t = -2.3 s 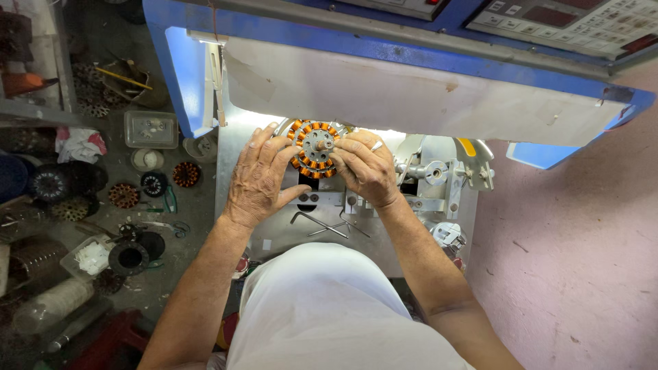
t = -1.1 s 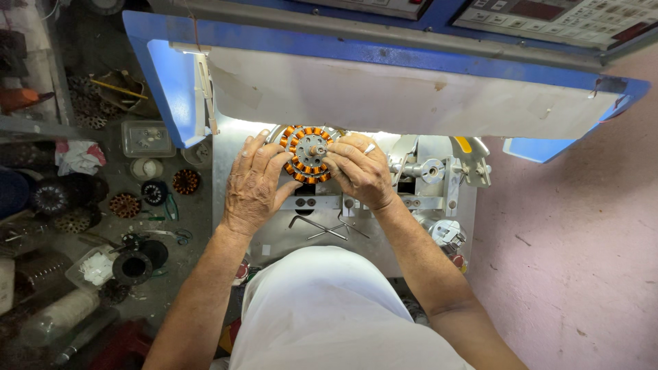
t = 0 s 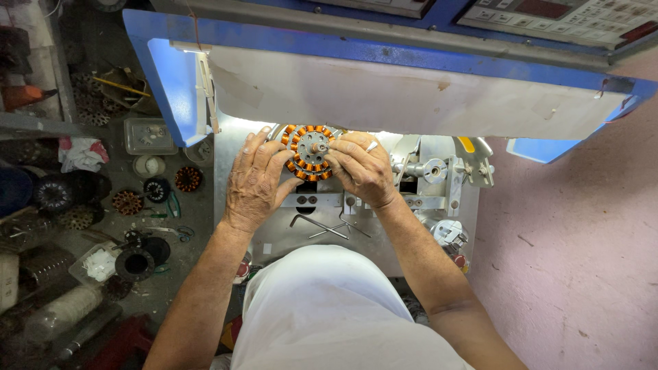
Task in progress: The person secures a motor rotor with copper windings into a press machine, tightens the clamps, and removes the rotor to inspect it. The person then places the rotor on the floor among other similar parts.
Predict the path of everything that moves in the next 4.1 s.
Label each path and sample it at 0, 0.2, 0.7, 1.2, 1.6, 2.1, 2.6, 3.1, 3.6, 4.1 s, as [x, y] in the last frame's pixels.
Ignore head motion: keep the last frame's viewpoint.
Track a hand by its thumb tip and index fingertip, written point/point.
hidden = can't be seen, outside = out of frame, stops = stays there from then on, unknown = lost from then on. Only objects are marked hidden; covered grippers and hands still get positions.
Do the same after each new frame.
left hand: [299, 183]/[292, 153] [299, 183]/[292, 153] [300, 182]/[293, 153] [299, 183]/[293, 153] [299, 182]/[292, 153] [300, 183]/[293, 154] [300, 183]/[293, 154] [299, 182]/[293, 153] [300, 181]/[293, 154] [300, 182]/[292, 167]

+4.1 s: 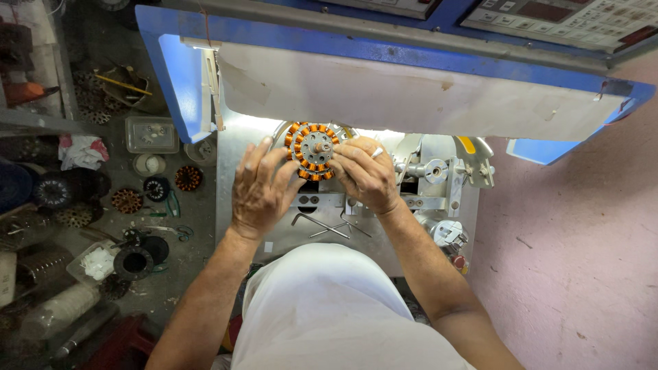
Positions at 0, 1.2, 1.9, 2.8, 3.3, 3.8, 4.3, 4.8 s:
left hand: [303, 180]/[295, 164] [318, 163]/[310, 155] stops
right hand: [329, 161]/[333, 156] [316, 211]/[315, 194] [322, 192]/[324, 178] [314, 181]/[314, 162] stops

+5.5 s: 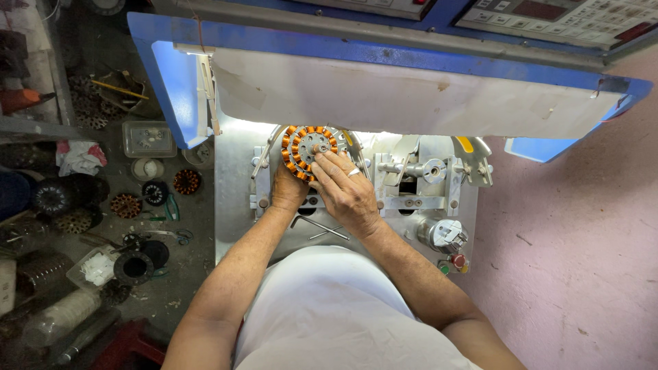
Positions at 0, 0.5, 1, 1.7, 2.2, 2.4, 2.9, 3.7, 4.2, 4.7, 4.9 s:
right hand: [312, 183]/[313, 165] [313, 182]/[313, 165] [314, 182]/[312, 164] [313, 181]/[313, 163] [313, 181]/[313, 163] [313, 181]/[314, 163] [314, 182]/[314, 164] [314, 181]/[314, 163] [313, 185]/[313, 166] [314, 195]/[314, 175] [315, 198]/[315, 178]

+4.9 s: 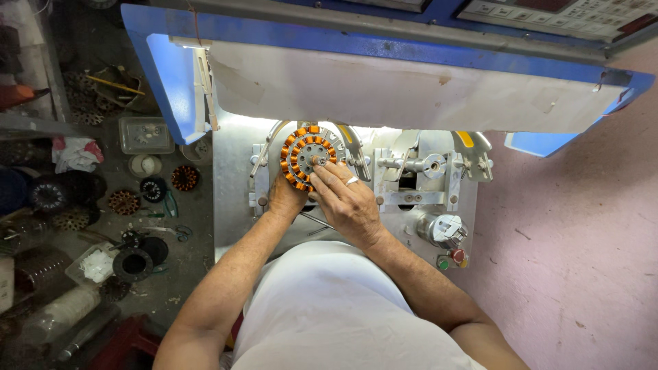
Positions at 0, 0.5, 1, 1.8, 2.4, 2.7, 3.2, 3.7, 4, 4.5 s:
motor rotor with copper windings: [311, 159] [312, 164] [314, 160] [313, 150] [314, 148] [314, 146] [309, 149] stops
left hand: [313, 174]/[304, 162] [313, 180]/[307, 171] [316, 174]/[307, 161] [315, 165]/[307, 154] [315, 156]/[308, 139] [315, 160]/[307, 148] [324, 188]/[277, 149] [330, 179]/[274, 139] [332, 180]/[276, 138] [330, 184]/[277, 135]
right hand: [313, 196]/[312, 176] [321, 195]/[314, 180] [316, 201]/[314, 184] [318, 194]/[314, 180] [318, 198]/[314, 182] [317, 197]/[314, 181] [328, 193]/[329, 178] [337, 193]/[338, 181] stops

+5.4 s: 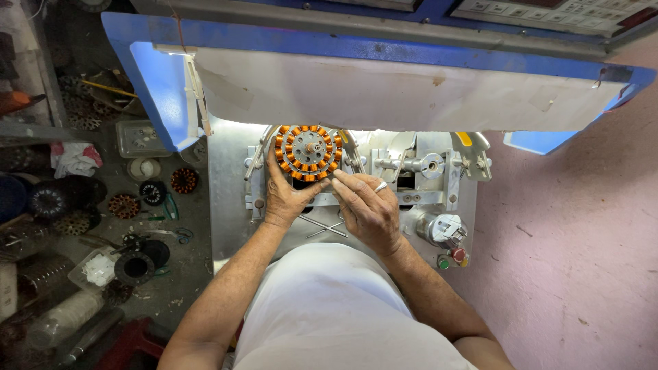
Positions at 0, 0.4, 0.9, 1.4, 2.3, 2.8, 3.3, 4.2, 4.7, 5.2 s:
motor rotor with copper windings: [308, 150] [308, 151] [310, 152] [311, 152] [323, 152] [322, 146] [320, 147] [322, 144] [326, 139] [326, 138]
left hand: [329, 183]/[278, 139] [329, 184]/[279, 140] [330, 183]/[281, 139] [325, 182]/[278, 141] [324, 186]/[322, 162] [325, 187]/[321, 163] [324, 188]/[320, 166] stops
right hand: [334, 194]/[334, 182] [334, 193]/[334, 182] [334, 193]/[335, 180] [342, 193]/[342, 182] [340, 205]/[351, 174] [336, 196]/[343, 168] [345, 172]/[336, 162] [342, 161]/[336, 165] [351, 155]/[337, 159] [337, 164]/[333, 161]

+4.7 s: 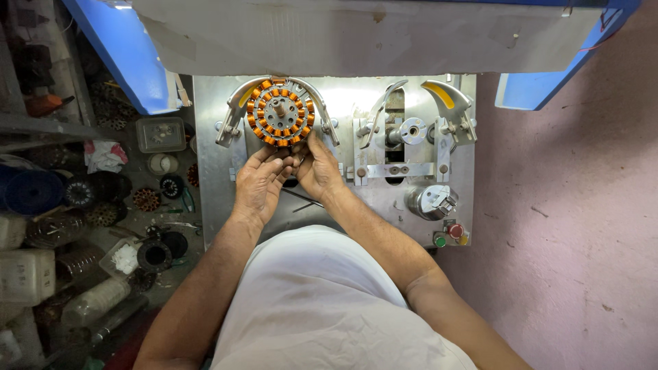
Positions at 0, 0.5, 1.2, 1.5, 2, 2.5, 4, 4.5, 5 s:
motor rotor with copper windings: [281, 113] [282, 113] [292, 117] [292, 117] [292, 117] [294, 117] [297, 109] [306, 102] [300, 105]
left hand: [278, 160]/[277, 144] [281, 158]/[281, 144] [272, 154]/[273, 140] [268, 146]/[274, 133] [275, 142]/[279, 130] [280, 148]/[285, 135] [277, 146]/[285, 132] [270, 138]/[292, 115] [277, 141]/[287, 118]
right hand: [315, 132]/[303, 137] [303, 142]/[299, 139] [313, 166]/[311, 159] [318, 176]/[316, 171] [308, 171]/[306, 165] [275, 151]/[276, 141] [281, 146]/[276, 129] [305, 127]/[303, 104] [302, 120]/[298, 99]

